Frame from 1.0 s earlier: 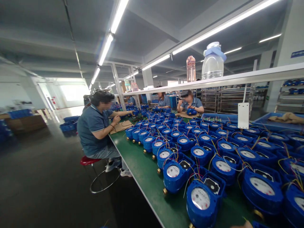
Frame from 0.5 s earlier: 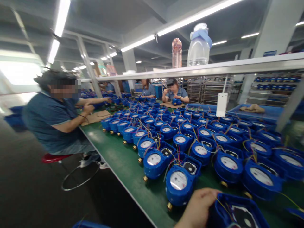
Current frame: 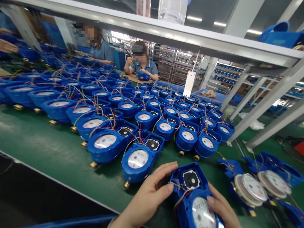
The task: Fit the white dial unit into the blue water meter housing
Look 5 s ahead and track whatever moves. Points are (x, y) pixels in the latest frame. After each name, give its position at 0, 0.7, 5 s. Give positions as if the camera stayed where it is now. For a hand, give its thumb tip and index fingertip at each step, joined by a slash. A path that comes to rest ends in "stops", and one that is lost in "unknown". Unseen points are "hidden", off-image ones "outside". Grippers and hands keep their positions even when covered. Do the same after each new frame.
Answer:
blue water meter with fitted white dial: (196, 201) (203, 202) hidden
left hand: (173, 185)/(179, 167) (185, 179)/(192, 185) (169, 181)/(185, 173)
right hand: (209, 193)/(203, 181) (212, 197)/(203, 178) outside

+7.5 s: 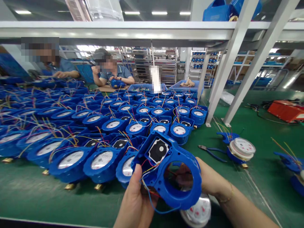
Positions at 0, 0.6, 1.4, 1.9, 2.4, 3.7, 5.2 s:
blue water meter housing: (167, 170) (169, 170) (173, 176) (180, 167) (186, 166) (196, 179) (195, 183)
white dial unit with brass base: (197, 210) (197, 210) (197, 210) (197, 210) (197, 210) (197, 210) (194, 199)
left hand: (146, 165)/(154, 159) (145, 165)/(156, 160) (150, 164)/(161, 159) (159, 159)/(166, 156) unknown
right hand: (177, 184)/(176, 182) (179, 179)/(171, 170) (181, 186)/(179, 187) (189, 155)/(181, 157) (195, 151)/(188, 137) (204, 163)/(196, 146) (207, 174)/(202, 155)

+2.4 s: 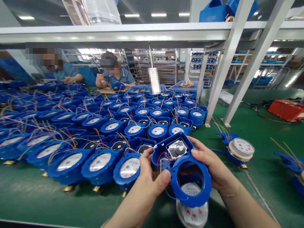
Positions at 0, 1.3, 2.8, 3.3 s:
blue water meter housing: (183, 168) (192, 181) (191, 185) (191, 185)
right hand: (191, 152)/(185, 139) (200, 165)/(194, 147) (203, 176)/(200, 156) (203, 164)/(199, 156)

